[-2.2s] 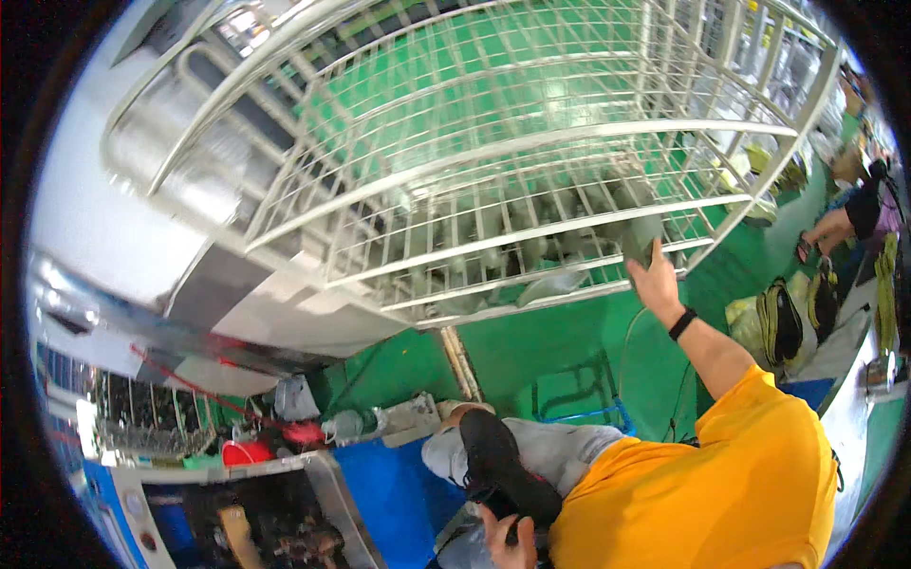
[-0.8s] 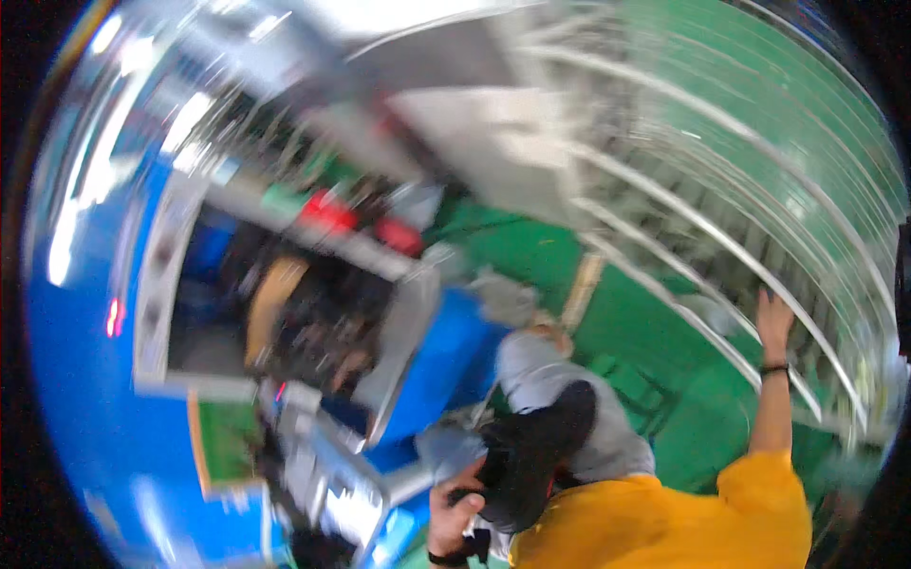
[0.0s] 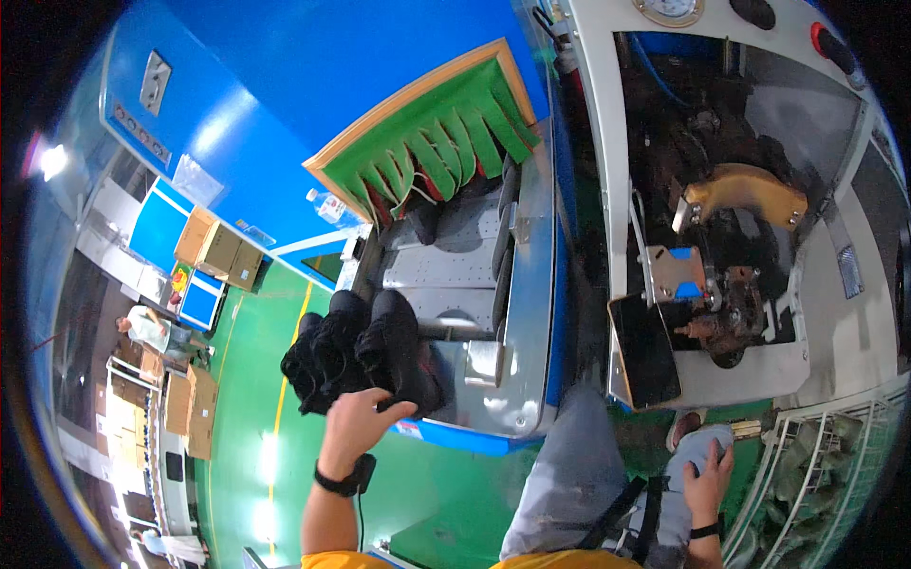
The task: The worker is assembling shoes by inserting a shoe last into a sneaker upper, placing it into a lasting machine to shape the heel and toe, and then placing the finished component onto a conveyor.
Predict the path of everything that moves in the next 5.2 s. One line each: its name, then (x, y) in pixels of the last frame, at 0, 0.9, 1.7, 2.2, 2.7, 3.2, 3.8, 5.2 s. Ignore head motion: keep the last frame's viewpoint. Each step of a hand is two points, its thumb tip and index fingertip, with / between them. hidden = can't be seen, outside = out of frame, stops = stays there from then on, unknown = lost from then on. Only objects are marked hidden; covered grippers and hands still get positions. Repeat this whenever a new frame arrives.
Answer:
black sneaker: (423, 213) hidden (576, 387) (566, 433) (642, 530) (641, 534) (622, 529) (660, 534)
green shoe last: hidden hidden hidden hidden (651, 525) (608, 512) (595, 508) (640, 499)
left hand: (403, 397)/(382, 394) (400, 236)/(404, 212) (481, 435)/(500, 417) (653, 508)/(651, 468) (669, 485)/(688, 479) (604, 479)/(613, 469) (588, 476)/(585, 477) (583, 490)/(582, 483)
right hand: (689, 470)/(718, 441) (675, 458)/(701, 434) (707, 512)/(724, 448) (690, 568)/(704, 480) (708, 553)/(684, 512) (677, 536)/(651, 495) (643, 553)/(675, 488) (693, 531)/(676, 499)

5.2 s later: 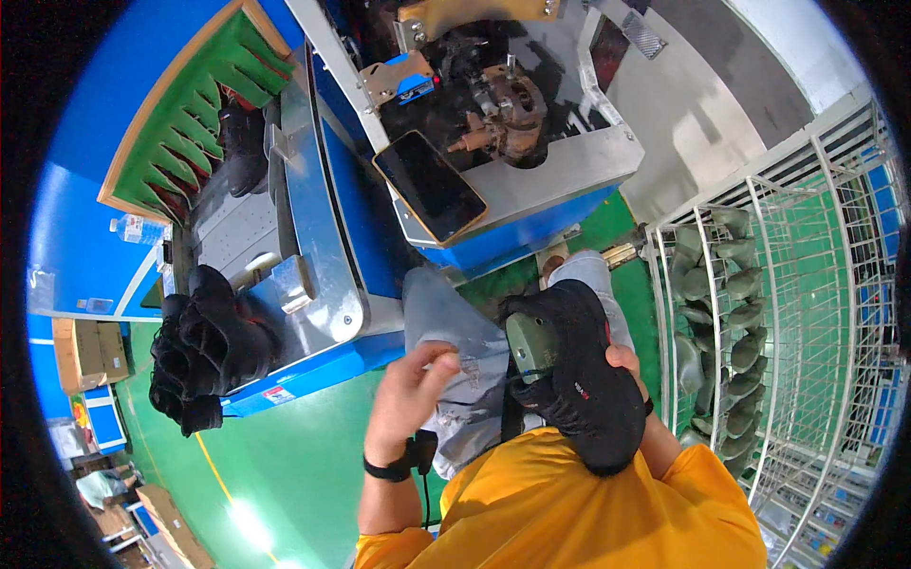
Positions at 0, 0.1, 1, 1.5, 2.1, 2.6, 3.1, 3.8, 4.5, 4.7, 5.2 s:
black sneaker: (581, 373) (577, 371) (619, 308) (627, 113) (573, 56) (573, 47) (600, 103) (571, 371) (534, 357) (526, 343) (534, 344)
green shoe last: (530, 344) (527, 345) (552, 312) (514, 92) hidden hidden (479, 27) (541, 82) (676, 300) (712, 262) (738, 241)
left hand: (451, 357)/(451, 353) (480, 366)/(477, 349) (385, 359)/(412, 388) (482, 320)/(512, 300) (509, 320)/(531, 322) (534, 323)/(552, 325) (533, 332)/(547, 337) (555, 389)/(557, 379) (506, 391)/(507, 375) (527, 358)/(524, 346) (537, 329)/(528, 328)
right hand: (608, 351)/(570, 328) (608, 352)/(568, 324) (682, 352)/(637, 235) (632, 107)/outside (493, 30)/outside (521, 27)/outside (586, 128)/outside (647, 268)/(662, 143) (689, 322)/(668, 312) (716, 289)/(707, 274) (728, 250)/(719, 244)

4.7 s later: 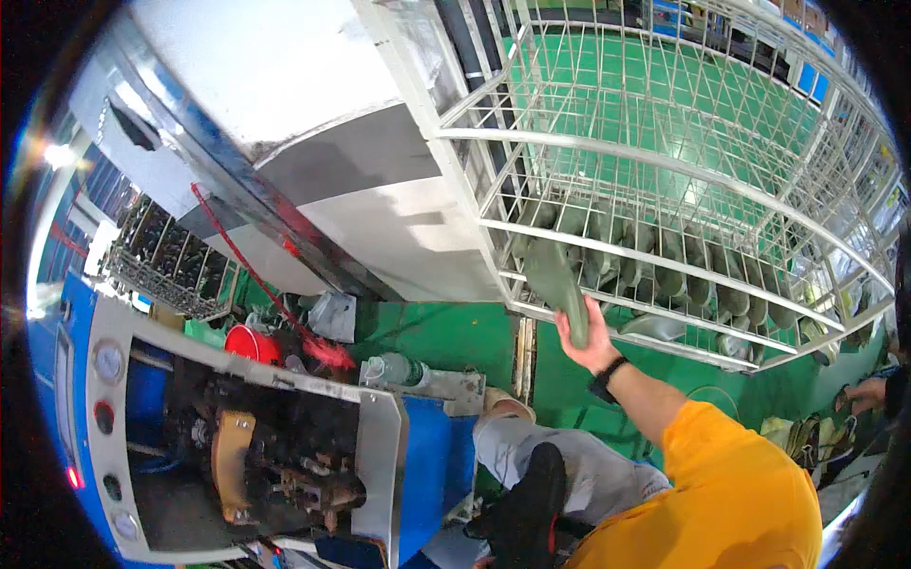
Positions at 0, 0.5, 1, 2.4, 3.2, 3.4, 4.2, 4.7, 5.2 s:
black sneaker: (527, 512) (530, 508) outside outside outside outside outside outside hidden
green shoe last: (557, 287) (554, 230) hidden hidden hidden hidden hidden hidden hidden
left hand: (519, 545)/(515, 534) (497, 534)/(500, 527) outside outside outside outside outside outside outside
right hand: (585, 295)/(565, 300) (559, 245)/(547, 256) (568, 385)/(566, 388) (540, 418)/(531, 404) (519, 444)/(516, 429) (525, 445)/(520, 429) (521, 449)/(515, 429) (522, 444)/(516, 439) (508, 459)/(503, 452)

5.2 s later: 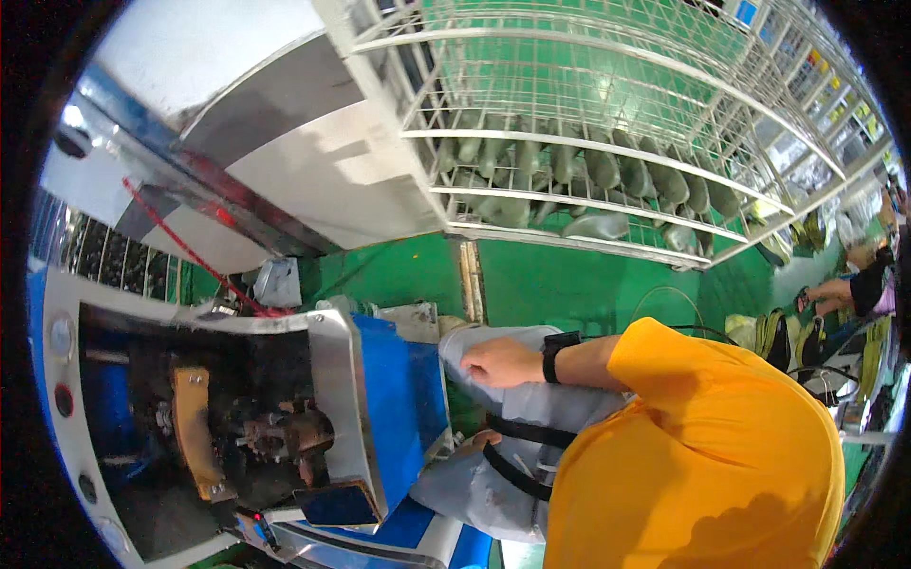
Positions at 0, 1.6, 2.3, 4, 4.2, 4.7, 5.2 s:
green shoe last: (598, 226) (598, 226) (590, 232) (523, 175) (514, 136) hidden hidden
right hand: (474, 373)/(468, 368) (472, 365)/(466, 358) (574, 252)/(578, 227) (547, 189)/(526, 180) (521, 163)/(509, 163) (664, 280)/(662, 286) (598, 296)/(600, 299)

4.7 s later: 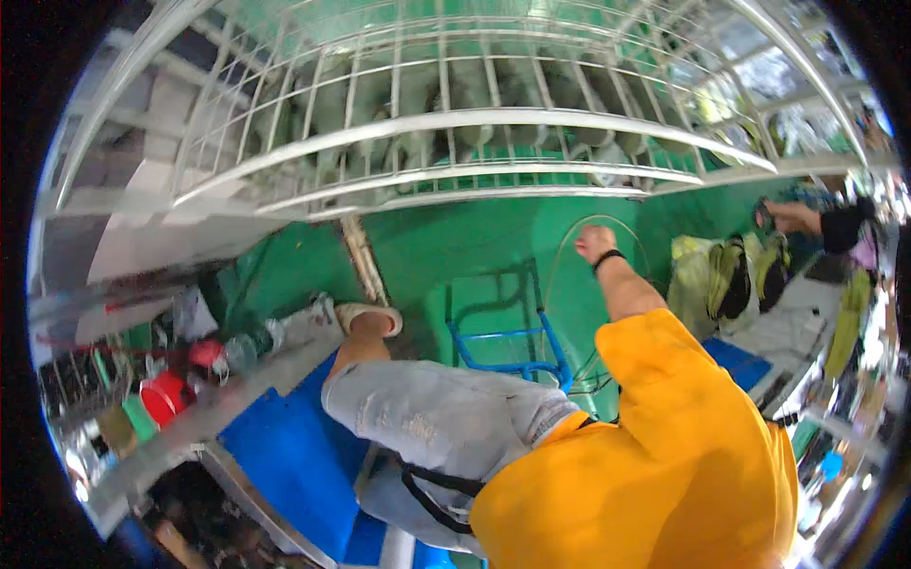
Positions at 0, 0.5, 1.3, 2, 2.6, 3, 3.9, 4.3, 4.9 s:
right hand: (564, 237)/(562, 243) (485, 270)/(488, 274) outside outside outside outside outside outside outside

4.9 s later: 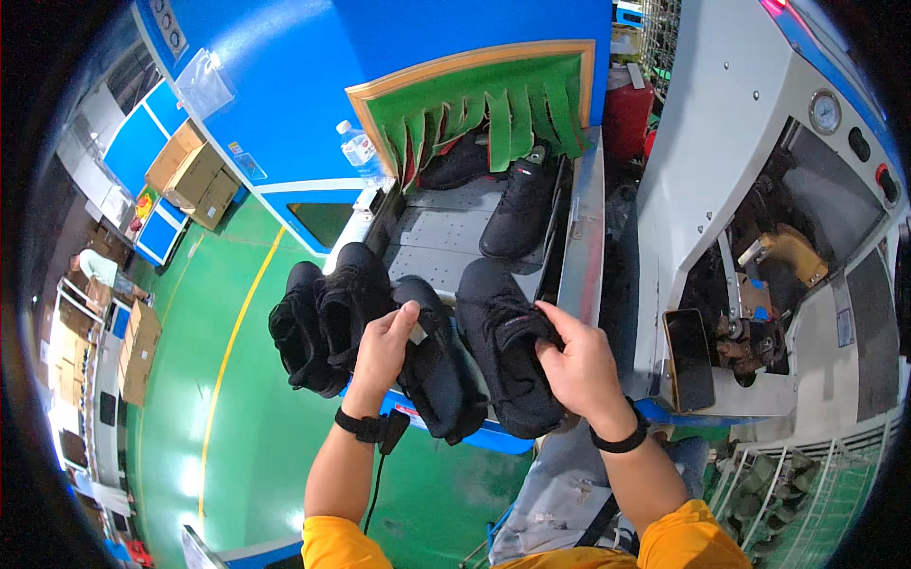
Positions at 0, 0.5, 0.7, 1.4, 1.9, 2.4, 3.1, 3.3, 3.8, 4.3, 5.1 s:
black sneaker: (434, 363) (434, 350) (426, 342) (430, 332) (412, 325) (406, 351) (406, 351) (406, 351) hidden hidden hidden
black sneaker: (507, 346) (502, 341) (505, 332) (502, 342) (483, 337) (481, 345) (481, 345) (481, 345) hidden hidden hidden
black sneaker: (521, 206) (521, 206) (521, 206) (521, 206) (521, 206) (521, 206) (511, 153) (564, 223) (652, 509) (645, 531) (610, 516)
left hand: (415, 304)/(418, 324) (429, 373)/(412, 350) (524, 445)/(490, 402) (519, 439)/(492, 406) (501, 423)/(472, 391) (502, 217)/(483, 219) (494, 198)/(481, 141) (525, 298)/(520, 186) (600, 526)/(597, 483) (648, 472)/(643, 446) (571, 464)/(565, 449)
right hand: (543, 341)/(540, 304) (525, 360)/(530, 320) (517, 353)/(534, 313) (539, 372)/(531, 352) (550, 367)/(553, 346) (547, 393)/(553, 379) (538, 391)/(544, 378) (554, 394)/(568, 366) (710, 535)/(698, 455) (695, 529)/(667, 504) (677, 520)/(662, 484)

